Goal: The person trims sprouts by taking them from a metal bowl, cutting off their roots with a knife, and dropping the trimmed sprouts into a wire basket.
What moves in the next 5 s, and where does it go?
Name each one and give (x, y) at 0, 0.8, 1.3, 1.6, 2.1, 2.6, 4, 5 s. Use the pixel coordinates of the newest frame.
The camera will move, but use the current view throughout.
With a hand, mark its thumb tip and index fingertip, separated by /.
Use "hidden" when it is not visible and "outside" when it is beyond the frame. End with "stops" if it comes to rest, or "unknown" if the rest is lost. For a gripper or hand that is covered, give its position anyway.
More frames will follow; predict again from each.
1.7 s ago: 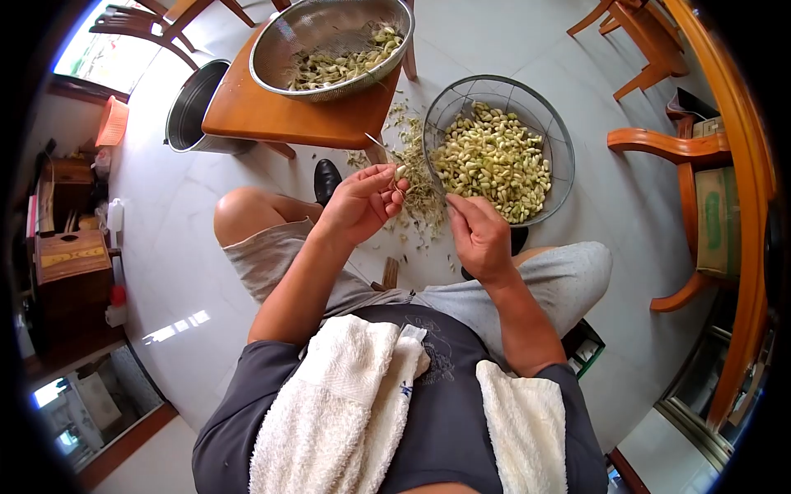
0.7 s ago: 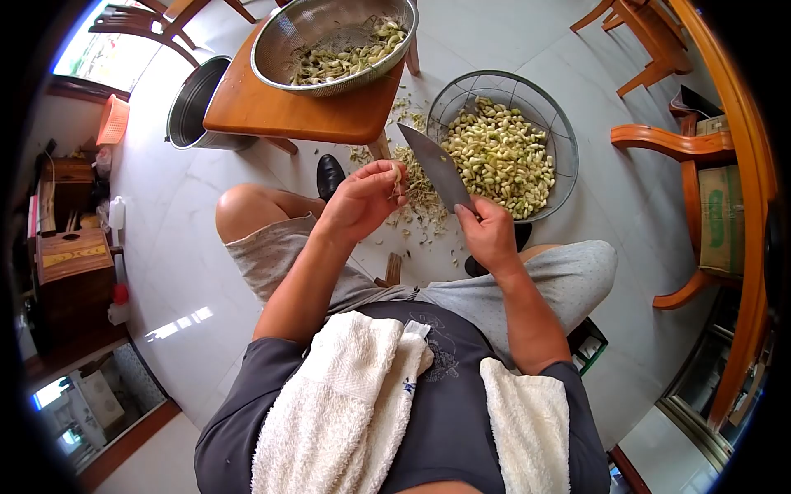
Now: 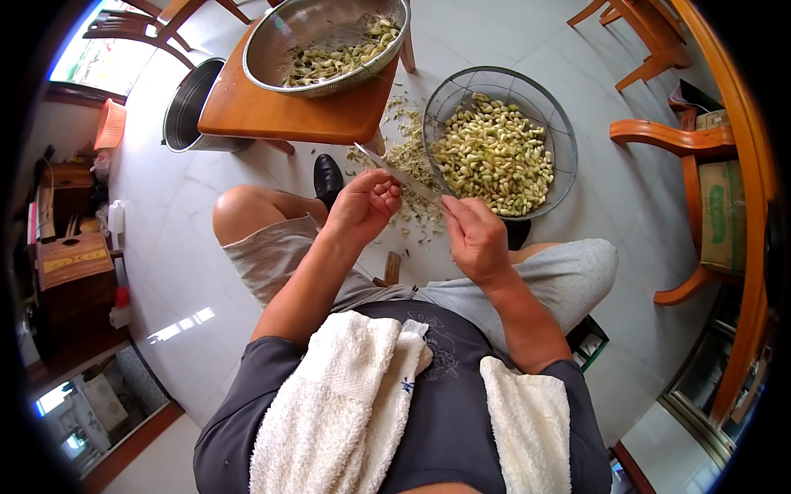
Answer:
large steel kitchen knife: (413, 184) (430, 194) (436, 223) (427, 223) (424, 227) (441, 186) (419, 179) (435, 183)
pale green sprout: hidden hidden hidden hidden hidden (326, 48) (399, 171) (375, 165)
left hand: (385, 171)/(383, 173) (376, 176)/(379, 175) (509, 133)/(508, 129) (407, 14)/(405, 12) (369, 32)/(368, 26) (315, 50)/(321, 45) (390, 172)/(395, 171) (370, 167)/(368, 158)
right hand: (451, 215)/(448, 199) (451, 222)/(455, 224) (453, 239)/(457, 239) (451, 242)/(452, 241) (443, 243)/(447, 243) (462, 215)/(465, 215) (454, 212)/(451, 198) (455, 216)/(452, 205)

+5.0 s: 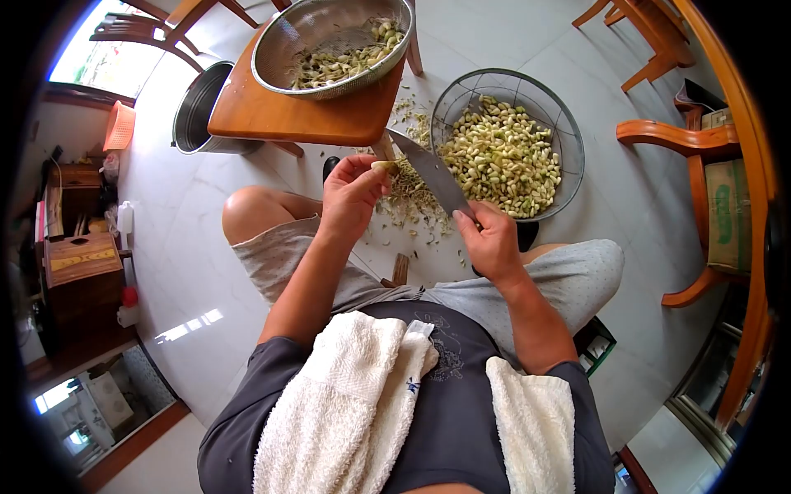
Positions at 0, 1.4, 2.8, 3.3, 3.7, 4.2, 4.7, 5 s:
large steel kitchen knife: (441, 183) (436, 228) (442, 209) (426, 186) (423, 195) (422, 194) (445, 181) (451, 179)
pale green sprout: hidden hidden (320, 43) (383, 160) (388, 158) (388, 158) (400, 177) (391, 165)
left hand: (377, 167)/(375, 159) (488, 87)/(487, 78) (304, 41)/(319, 36) (393, 160)/(400, 155) (404, 179)/(411, 165) (408, 183)/(413, 171) (395, 176)/(405, 171) (383, 166)/(390, 157)
right hand: (461, 216)/(458, 204) (462, 245)/(465, 245) (463, 229)/(469, 230) (468, 219)/(464, 196) (468, 222)/(462, 198) (464, 222)/(460, 199) (472, 213)/(472, 205) (470, 210)/(470, 206)

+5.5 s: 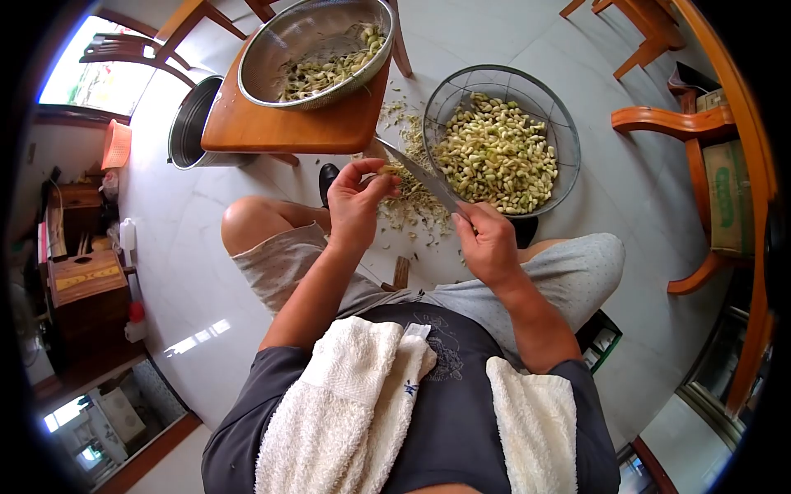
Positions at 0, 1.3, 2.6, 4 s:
large steel kitchen knife: (433, 184) (439, 218) (445, 200) (409, 204)
pale green sprout: hidden hidden (325, 25) (369, 170)
left hand: (386, 174)/(382, 164) (498, 114)/(493, 103) (325, 30)/(321, 29) (391, 196)/(387, 190)
right hand: (460, 218)/(456, 203) (463, 239)/(467, 239) (465, 221)/(470, 224) (454, 228)/(448, 205)

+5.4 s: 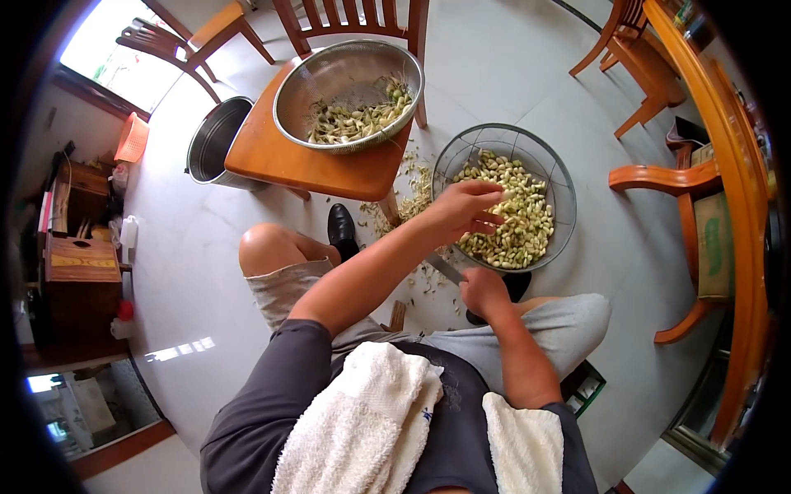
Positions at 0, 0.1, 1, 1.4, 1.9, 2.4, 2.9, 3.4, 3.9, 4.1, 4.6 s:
large steel kitchen knife: (446, 269) (446, 267) (430, 279) (442, 260) (452, 236) (428, 244) (422, 240) (415, 246) (415, 251) (419, 245) (435, 234)
pale green sprout: hidden hidden hidden (347, 58) (414, 213) (401, 220) (398, 225) (389, 220) (395, 233) (397, 238) (403, 241)
left hand: (501, 194)/(503, 195) (513, 190)/(511, 187) (395, 88)/(389, 89) (344, 56)/(346, 56) (406, 217)/(412, 213) (411, 233)/(418, 230) (398, 231)/(406, 231) (389, 238)/(397, 234) (397, 240)/(403, 237) (392, 236)/(400, 232) (395, 239)/(409, 237)
right hand: (464, 284)/(465, 281) (465, 285)/(465, 282) (452, 295)/(453, 295) (464, 277)/(467, 279) (471, 266)/(470, 251) (463, 271)/(459, 252) (454, 269)/(452, 253) (451, 272)/(446, 254) (451, 276)/(446, 255) (447, 271)/(445, 253) (451, 263)/(450, 253)

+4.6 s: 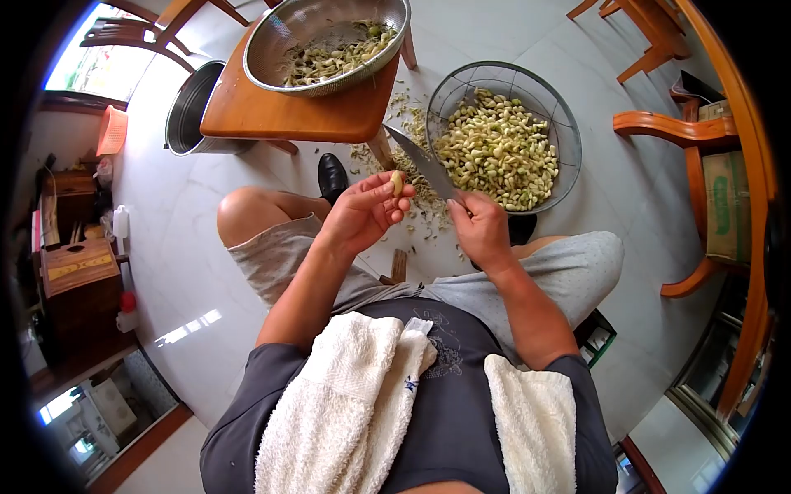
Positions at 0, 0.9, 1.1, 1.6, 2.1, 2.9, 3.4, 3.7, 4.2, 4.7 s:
large steel kitchen knife: (433, 172) (421, 186) (417, 187) (428, 182) (444, 214) (424, 223) (425, 221) (427, 196) (430, 177) (422, 184)
pale green sprout: (397, 182) (387, 158) (385, 160) (391, 175) (478, 144) hidden hidden hidden hidden hidden
plump green sprout: hidden hidden hidden hidden hidden hidden (315, 8) (309, 29) (405, 159) (399, 160)
left hand: (388, 180)/(403, 176) (396, 173)/(399, 164) (397, 177)/(400, 168) (388, 179)/(389, 172) (482, 141)/(474, 138) (380, 28)/(359, 30) (310, 3)/(315, 4) (297, 29)/(307, 25) (396, 166)/(408, 153) (402, 179)/(412, 162)
right hand: (453, 204)/(451, 193) (461, 217)/(456, 193) (458, 217)/(452, 193) (456, 214)/(454, 204) (456, 225)/(459, 226) (449, 239)/(448, 238) (450, 238)/(450, 236) (456, 221)/(459, 219) (471, 210)/(467, 188) (467, 216)/(461, 192)

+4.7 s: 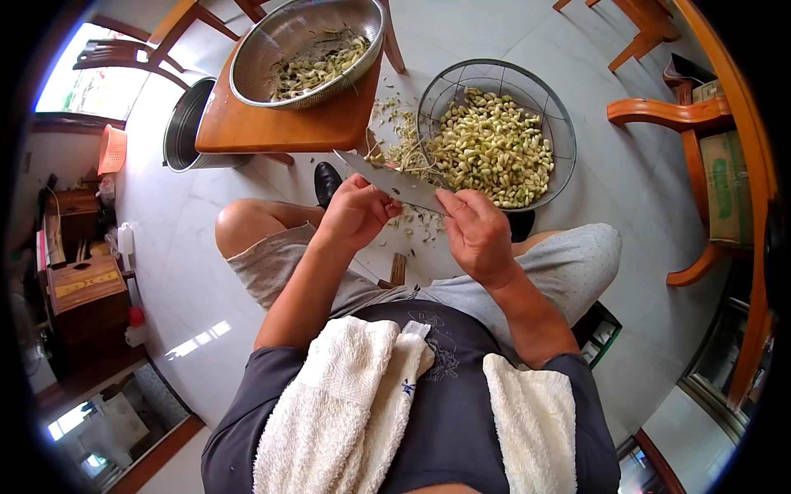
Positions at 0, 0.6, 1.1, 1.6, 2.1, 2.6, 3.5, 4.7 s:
large steel kitchen knife: (404, 188) (426, 177) (429, 175) (440, 171) (428, 176) (421, 179) (433, 218) (433, 161)
left hand: (385, 184)/(394, 167) (380, 179)/(383, 170) (367, 172)/(386, 161) (367, 167)/(373, 158) (378, 173)/(375, 160) (382, 174)/(381, 165) (441, 55)/(440, 63) (324, 113)/(335, 113)
right hand: (451, 217)/(443, 193) (453, 214)/(451, 202) (448, 206)/(448, 201) (457, 206)/(456, 199) (453, 209)/(451, 197) (449, 212)/(447, 202) (454, 236)/(457, 234) (459, 203)/(455, 189)

